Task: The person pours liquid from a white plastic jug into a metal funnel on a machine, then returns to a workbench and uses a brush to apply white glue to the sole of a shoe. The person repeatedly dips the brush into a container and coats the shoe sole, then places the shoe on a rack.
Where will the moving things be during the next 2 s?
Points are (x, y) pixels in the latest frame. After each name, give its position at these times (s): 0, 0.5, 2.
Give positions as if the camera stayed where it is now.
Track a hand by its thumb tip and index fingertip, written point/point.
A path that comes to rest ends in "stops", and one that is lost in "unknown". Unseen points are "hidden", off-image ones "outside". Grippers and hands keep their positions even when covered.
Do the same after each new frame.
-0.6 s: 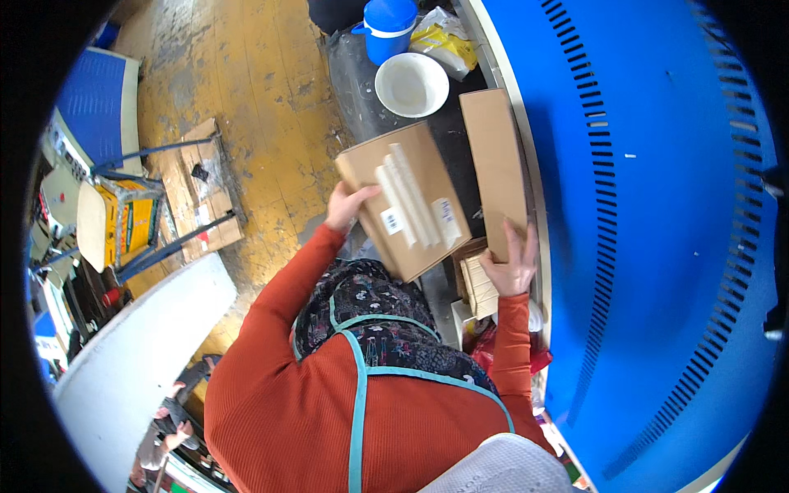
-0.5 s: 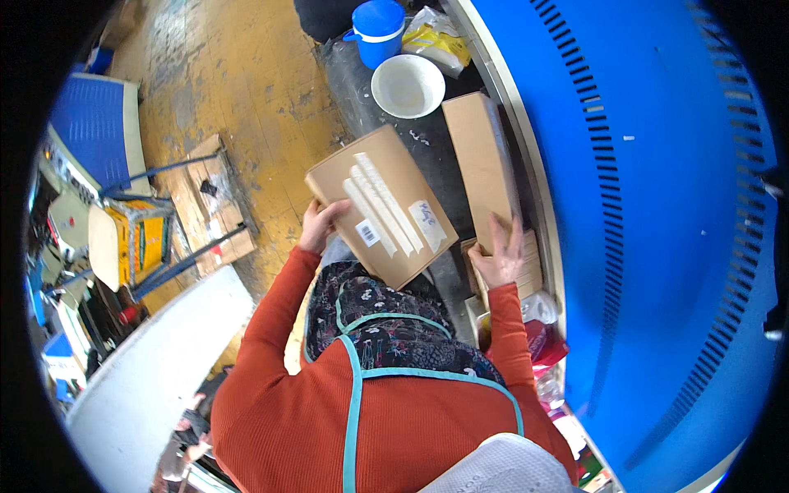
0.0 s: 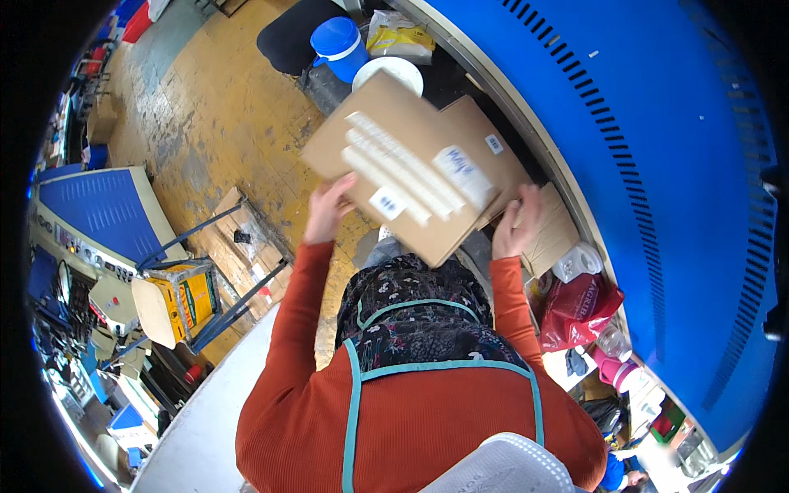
cardboard box with white tape strips: (401, 166) (472, 158) (492, 140)
left hand: (347, 180)/(351, 174) (416, 141)/(430, 152) (476, 160)/(481, 148)
right hand: (491, 205)/(507, 187) (468, 216)/(455, 176) (562, 137)/(560, 115)

